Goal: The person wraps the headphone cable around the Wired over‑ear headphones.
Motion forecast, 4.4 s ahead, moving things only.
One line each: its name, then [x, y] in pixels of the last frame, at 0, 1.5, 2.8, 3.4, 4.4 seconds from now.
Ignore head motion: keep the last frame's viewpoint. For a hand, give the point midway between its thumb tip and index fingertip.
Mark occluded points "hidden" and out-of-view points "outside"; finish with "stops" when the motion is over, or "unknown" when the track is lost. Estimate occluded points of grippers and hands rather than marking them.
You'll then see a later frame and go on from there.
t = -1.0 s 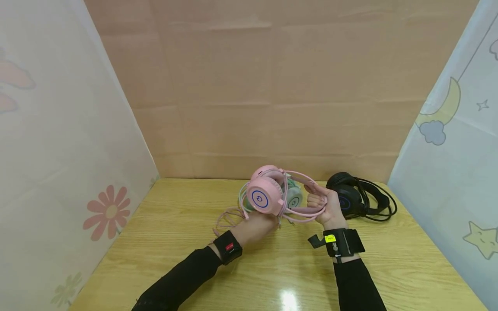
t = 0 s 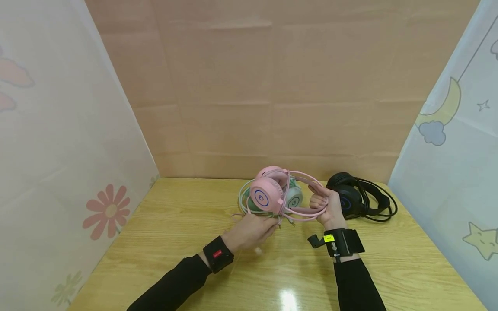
pink wired over-ear headphones: [282, 194] [286, 193] [280, 200] [279, 205] [279, 208]
left hand: [280, 230] [264, 197] [277, 187] [275, 182] [280, 178]
right hand: [319, 185] [318, 187] [311, 190] [309, 192] [306, 191]

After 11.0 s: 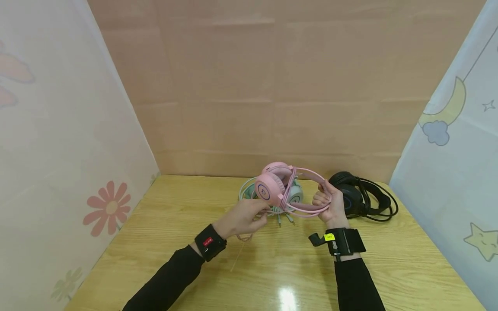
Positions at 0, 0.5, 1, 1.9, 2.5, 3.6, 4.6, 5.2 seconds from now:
pink wired over-ear headphones: [288, 189] [287, 190] [285, 193] [282, 196] [281, 199] [278, 202] [278, 208] [277, 209]
left hand: [272, 215] [271, 202] [269, 194] [280, 190] [283, 195] [276, 176] stops
right hand: [330, 184] [328, 184] [325, 185] [319, 186] [317, 187] [313, 187] stops

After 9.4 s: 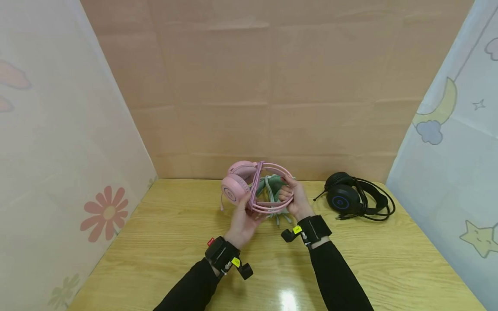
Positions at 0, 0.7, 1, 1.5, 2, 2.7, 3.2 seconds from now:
pink wired over-ear headphones: [255, 187] [233, 183] [219, 182] [200, 185] [193, 192] [192, 196] [193, 196]
left hand: [254, 196] [228, 190] [214, 189] [197, 190] [192, 193] [190, 198] [196, 200]
right hand: [288, 177] [259, 181] [246, 183] [230, 189] [221, 201] [221, 206] [235, 200]

